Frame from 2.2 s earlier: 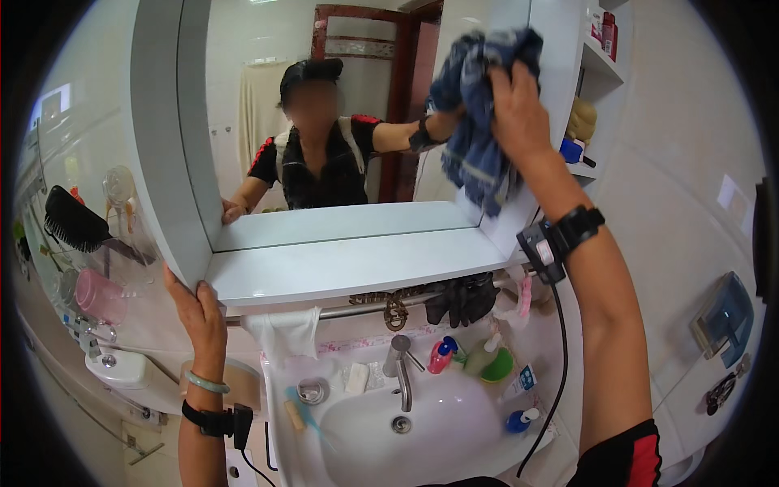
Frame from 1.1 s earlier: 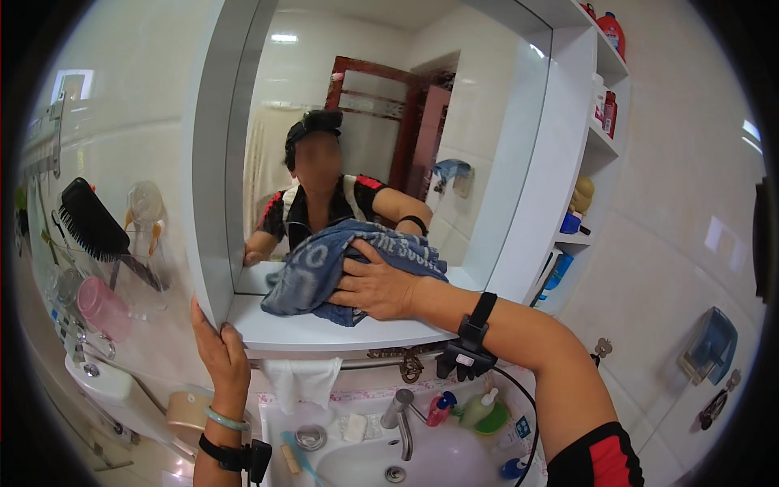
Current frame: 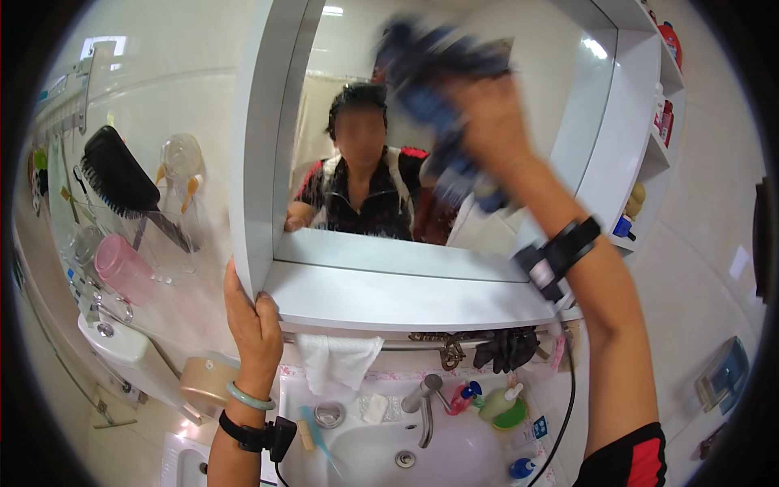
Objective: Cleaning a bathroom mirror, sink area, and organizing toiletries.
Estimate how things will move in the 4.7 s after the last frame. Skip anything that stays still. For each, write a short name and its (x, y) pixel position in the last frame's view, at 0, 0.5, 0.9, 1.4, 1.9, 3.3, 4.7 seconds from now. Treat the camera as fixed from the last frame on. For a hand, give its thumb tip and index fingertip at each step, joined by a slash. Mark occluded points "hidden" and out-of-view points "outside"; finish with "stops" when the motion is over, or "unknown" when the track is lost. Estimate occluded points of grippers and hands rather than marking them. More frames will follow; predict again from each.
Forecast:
blue patterned cloth: (453, 103) (466, 240) (519, 288) (305, 287) (503, 301) (330, 306) (445, 471)
small silver jar: (330, 415) (330, 415) (330, 415) (330, 415) (330, 415) (330, 415) (429, 467)
left hand: (258, 301)/(235, 259) (259, 299)/(237, 259) (265, 295)/(242, 257) (213, 293)/(226, 256) (255, 293)/(233, 257) (259, 290)/(241, 256) (438, 485)/(430, 447)
right hand: (460, 108)/(438, 86) (492, 274)/(476, 267) (522, 304)/(523, 288) (284, 328)/(271, 288) (513, 307)/(503, 288) (325, 319)/(302, 300) (458, 435)/(429, 440)

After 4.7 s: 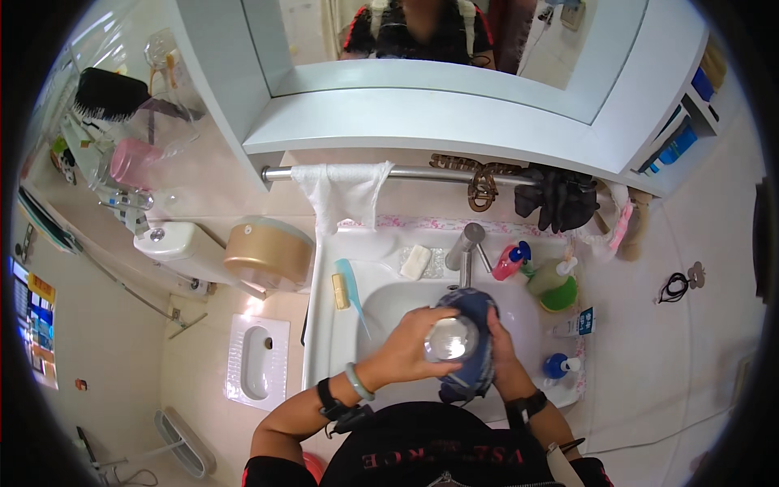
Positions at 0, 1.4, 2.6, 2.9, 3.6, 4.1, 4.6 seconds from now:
blue patterned cloth: (472, 347) (492, 366) (509, 421) (553, 410) (505, 366) (492, 365) (479, 361)
small silver jar: (450, 340) (287, 69) (276, 84) stops
blue pump bottle: (557, 365) (557, 365) (558, 367) (538, 365) (501, 350) (482, 363) (458, 350)
left hand: (455, 365)/(454, 313) (300, 91)/(262, 53) (547, 384)/(561, 349) (534, 383)/(540, 353) (487, 370)/(494, 320) (481, 380)/(491, 335) (471, 367)/(469, 329)
right hand: (494, 305)/(463, 305) (511, 347)/(499, 340) (521, 421)/(519, 407) (572, 414)/(561, 395) (532, 345)/(511, 331) (519, 329)/(500, 322) (502, 336)/(487, 326)

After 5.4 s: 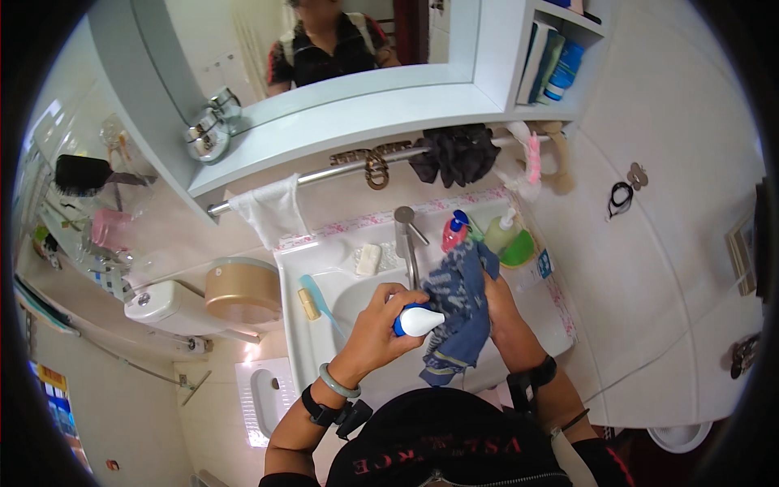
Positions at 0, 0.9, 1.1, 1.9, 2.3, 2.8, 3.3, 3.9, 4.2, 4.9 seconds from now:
blue patterned cloth: (460, 310) (484, 330) (485, 326) (482, 334) (486, 335) (486, 349) (491, 352) (501, 372) (503, 371) (499, 292)
blue pump bottle: (413, 320) (283, 110) (278, 115) (251, 117) (254, 111) (245, 117) stops
pink pump bottle: (454, 231) (454, 231) (454, 231) (454, 231) (454, 231) (454, 231) (454, 231) (451, 237) (445, 241) (469, 302)
left hand: (423, 334)/(422, 300) (297, 105)/(274, 91) (293, 108)/(273, 97) (255, 116)/(228, 95) (260, 127)/(222, 111) (238, 131)/(221, 135) (333, 201)/(329, 202) (462, 256)/(431, 231) (454, 251)/(431, 236) (481, 321)/(468, 292)
right hand: (476, 260)/(457, 262) (499, 294)/(482, 298) (499, 291)/(482, 303) (501, 299)/(484, 302) (502, 306)/(487, 308) (505, 320)/(489, 322) (510, 323)/(495, 324) (527, 349)/(512, 349) (531, 350)/(516, 349) (494, 284)/(490, 274)

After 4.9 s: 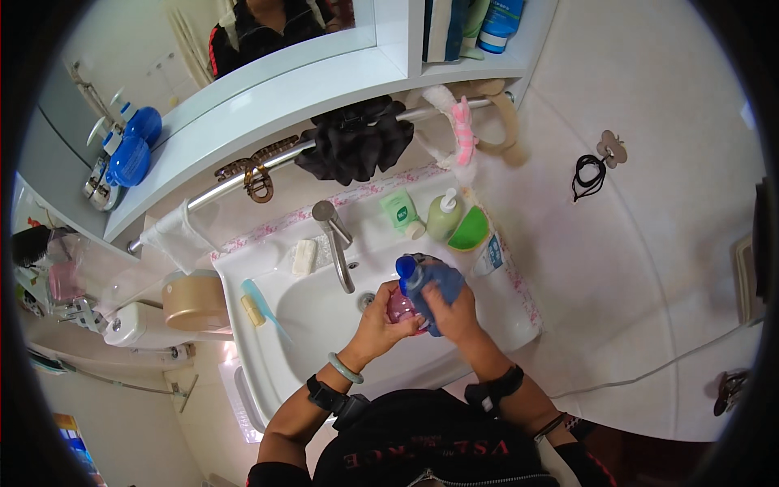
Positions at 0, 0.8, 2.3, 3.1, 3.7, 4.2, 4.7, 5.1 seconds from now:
blue patterned cloth: (438, 290) (417, 347) (445, 334) (478, 319) (441, 304) (430, 331) (418, 323) (413, 353)
pink pump bottle: (404, 302) (399, 305) (150, 139) stops
large green pump bottle: (444, 215) (444, 215) (444, 215) (424, 253) (421, 327) (402, 286) (383, 301) (383, 311)
left hand: (421, 322)/(407, 287) (420, 317)/(394, 279) (426, 264)/(426, 233) (437, 268)/(414, 231) (425, 353)/(420, 294) (393, 318)/(361, 251) (404, 330)/(378, 273) (390, 348)/(382, 273)
right hand: (431, 281)/(427, 269) (430, 274)/(406, 277) (470, 301)/(444, 305) (508, 305)/(482, 292) (436, 287)/(423, 286) (444, 290)/(422, 284) (418, 316)/(416, 290) (419, 289)/(392, 291)

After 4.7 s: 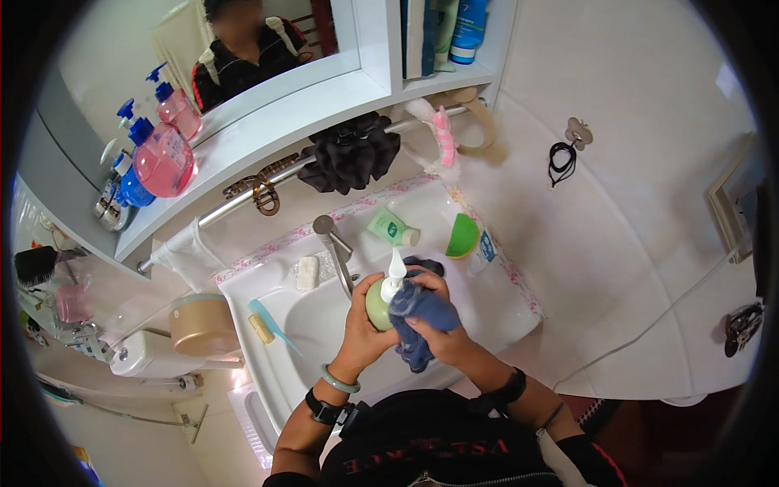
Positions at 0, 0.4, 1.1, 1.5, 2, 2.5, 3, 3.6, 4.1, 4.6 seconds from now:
blue patterned cloth: (422, 317) (421, 352) (426, 281) (410, 336) (420, 301) (447, 327) (414, 310) (342, 367) (378, 349) (351, 372)
large green pump bottle: (387, 302) (388, 309) (373, 296) (372, 287) (246, 162) (211, 93) stops
light green tube: (392, 228) (392, 228) (392, 228) (392, 228) (392, 228) (392, 228) (392, 228) (390, 232) (377, 303) (311, 84)
left hand: (409, 326)/(380, 276) (398, 342)/(384, 273) (399, 317)/(363, 274) (401, 310)/(364, 258) (280, 201)/(223, 124) (219, 78)/(179, 69) (367, 303)/(352, 253) (314, 343)/(329, 337) (353, 315)/(378, 316) (325, 341)/(351, 343)
right hand: (422, 309)/(417, 286) (419, 290)/(394, 295) (416, 281)/(407, 253) (408, 273)/(385, 278) (423, 279)/(415, 275) (450, 298)/(442, 295) (420, 293)/(398, 290) (398, 251)/(399, 222) (388, 334)/(376, 279) (335, 121)/(332, 82)

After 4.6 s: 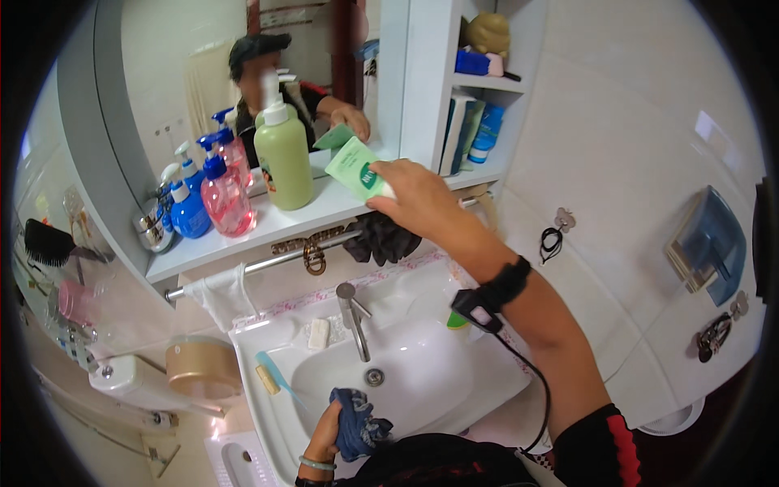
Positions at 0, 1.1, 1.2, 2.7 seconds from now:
blue patterned cloth: (358, 425) (314, 450) stops
light green tube: (360, 172) (384, 176) stops
left hand: (335, 396)/(358, 400) (276, 430)/(292, 430) (276, 433)/(292, 433) (280, 439)/(295, 438)
right hand: (377, 207)/(378, 173) (458, 111)/(474, 87) (457, 108)/(472, 86) (498, 305)/(491, 311)

